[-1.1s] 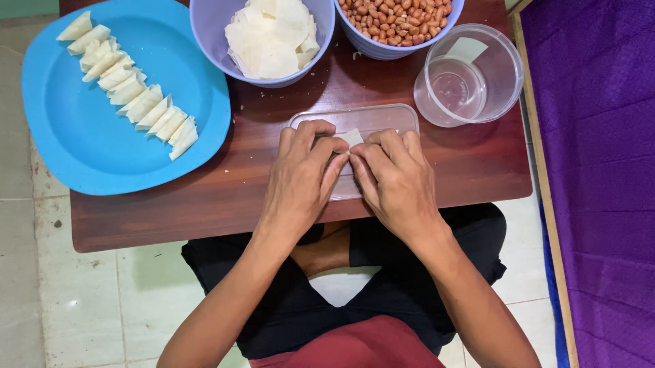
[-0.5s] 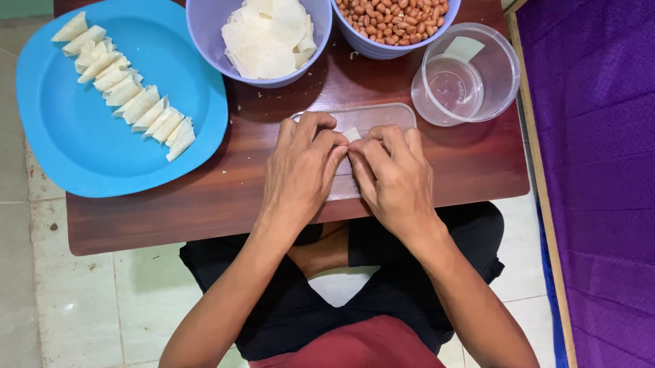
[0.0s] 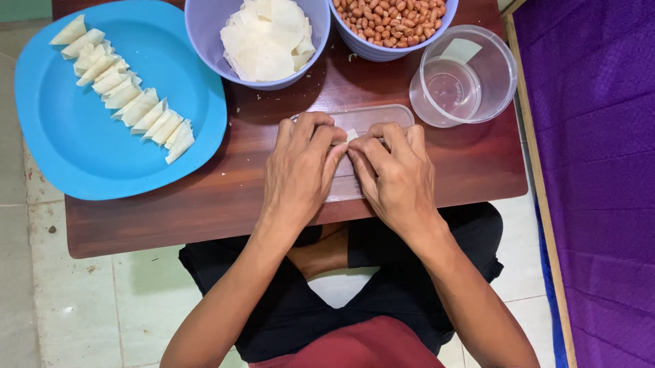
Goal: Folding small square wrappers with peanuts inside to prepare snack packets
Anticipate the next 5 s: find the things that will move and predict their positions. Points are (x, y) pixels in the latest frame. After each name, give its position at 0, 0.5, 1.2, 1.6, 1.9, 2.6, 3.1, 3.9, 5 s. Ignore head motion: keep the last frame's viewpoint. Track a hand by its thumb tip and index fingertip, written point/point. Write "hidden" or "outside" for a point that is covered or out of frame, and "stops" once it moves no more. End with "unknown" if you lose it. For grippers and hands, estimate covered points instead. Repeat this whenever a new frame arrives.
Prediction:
small white pastry wrapper: (350, 137) (339, 138) (334, 136) (331, 136) (329, 136) (402, 127) (387, 125) stops
left hand: (345, 146)/(342, 142) (321, 128)/(333, 116) (332, 141)/(335, 127) (338, 142)/(332, 134) (340, 143)/(331, 137) (409, 131)/(401, 130) (390, 127)/(388, 127) (392, 129)/(394, 137) (389, 128)/(390, 134)
right hand: (354, 148)/(354, 148) (351, 141)/(352, 140) (347, 131)/(337, 135) (345, 139)/(339, 133) (345, 138)/(337, 134) (497, 91)/(461, 104) (522, 98)/(462, 98) (419, 142)/(403, 125) (409, 147)/(399, 121)

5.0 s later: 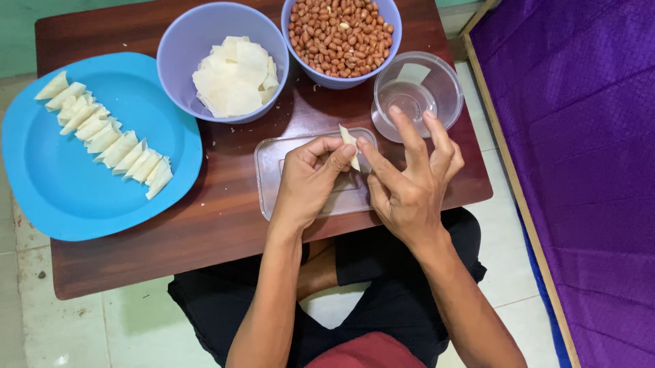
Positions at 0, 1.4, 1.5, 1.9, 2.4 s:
small white pastry wrapper: (349, 146) (359, 158) (359, 159) (363, 180) (364, 170)
left hand: (353, 148)/(356, 153) (369, 165)/(364, 159) (369, 168)/(361, 159) (379, 198)/(365, 164) (374, 178)/(374, 167)
right hand: (374, 163)/(360, 141) (376, 167)/(368, 165) (377, 170)/(367, 166) (373, 187)/(364, 182) (374, 175)/(371, 171)

